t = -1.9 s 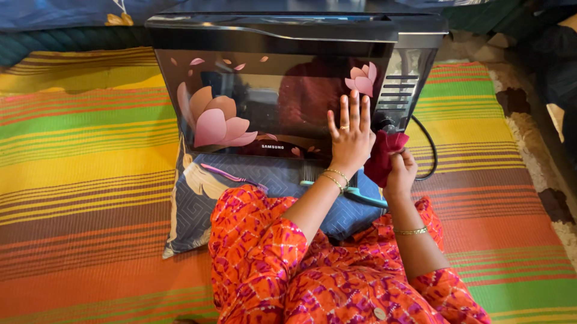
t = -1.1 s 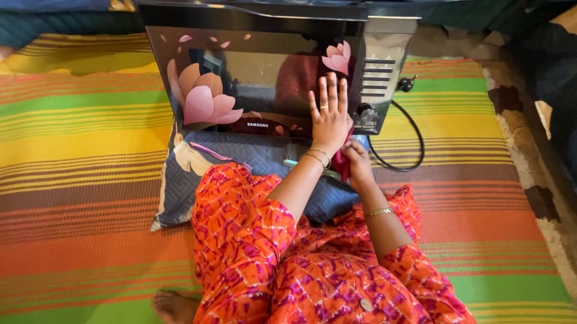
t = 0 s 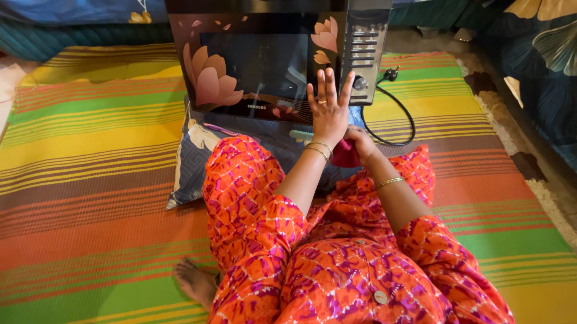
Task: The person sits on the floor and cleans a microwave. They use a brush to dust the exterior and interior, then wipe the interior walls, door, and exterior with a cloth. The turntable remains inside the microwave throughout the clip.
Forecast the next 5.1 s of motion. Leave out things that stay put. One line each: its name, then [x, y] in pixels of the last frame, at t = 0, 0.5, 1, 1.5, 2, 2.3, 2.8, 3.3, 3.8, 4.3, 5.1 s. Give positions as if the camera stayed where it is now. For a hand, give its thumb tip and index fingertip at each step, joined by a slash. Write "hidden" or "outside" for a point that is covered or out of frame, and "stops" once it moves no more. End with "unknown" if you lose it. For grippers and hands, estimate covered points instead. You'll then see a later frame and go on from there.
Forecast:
magenta cleaning cloth: [345, 153] [336, 141] [344, 143] [339, 77] [340, 41] [330, 116] [335, 15] [322, 98] [330, 106] [332, 115] [346, 114]
left hand: [340, 100]/[352, 73] [284, 110]/[263, 127] [260, 113]/[280, 107] [258, 114]/[278, 105] [259, 114]/[280, 106] [259, 115]/[281, 107] [260, 113]/[279, 103] [260, 112]/[279, 103] [259, 111]/[282, 103] [261, 106]/[277, 99] [259, 108]/[279, 111]
right hand: [345, 133]/[341, 132] [350, 127]/[347, 129] [357, 133]/[356, 133] [336, 86]/[335, 84] [334, 59]/[333, 58] [318, 125]/[316, 123] [319, 31]/[318, 23] [314, 111]/[309, 103] [323, 111]/[325, 106] [331, 121]/[333, 115] [343, 115]/[344, 111]

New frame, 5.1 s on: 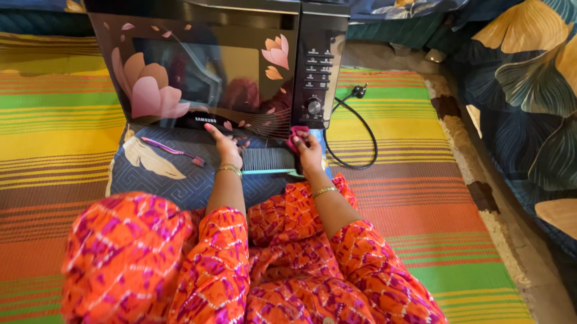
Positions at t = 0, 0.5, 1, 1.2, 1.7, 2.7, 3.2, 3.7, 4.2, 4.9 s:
magenta cleaning cloth: [298, 138] [297, 138] [303, 130] [300, 133] [321, 128] [302, 68] [269, 10] [220, 4] [284, 8] [295, 109]
black floral microwave door: [200, 68] [202, 83] [193, 74] [197, 73] [195, 76] [219, 80] [223, 94] [226, 87] [220, 79] [216, 76]
left hand: [207, 126]/[233, 128] [194, 139]/[218, 132] [189, 136]/[212, 126] [200, 136]/[222, 129] [199, 130]/[225, 129] [214, 135]/[241, 143] [219, 147]/[247, 140] [218, 143]/[247, 140] [214, 136]/[247, 133] [211, 137]/[240, 129]
right hand: [295, 138]/[296, 134] [299, 136]/[300, 134] [303, 130]/[305, 129] [300, 133]/[301, 130] [322, 129]/[325, 126] [301, 75]/[307, 68] outside/[220, 5] [163, 4]/outside [280, 22]/outside [287, 119]/[301, 109]

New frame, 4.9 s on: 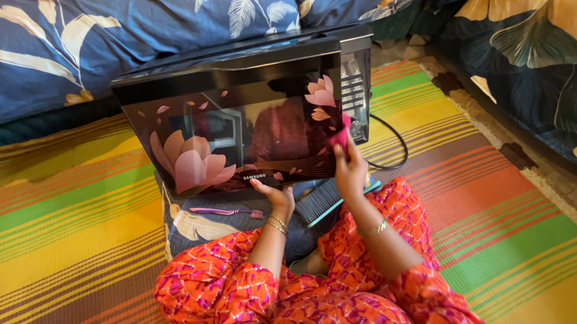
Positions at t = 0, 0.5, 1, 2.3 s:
magenta cleaning cloth: [341, 134] [339, 156] [342, 168] [315, 183]
right hand: [337, 146]/[346, 132] [333, 161]/[345, 149] [338, 168]/[344, 164] [325, 169]/[325, 165]

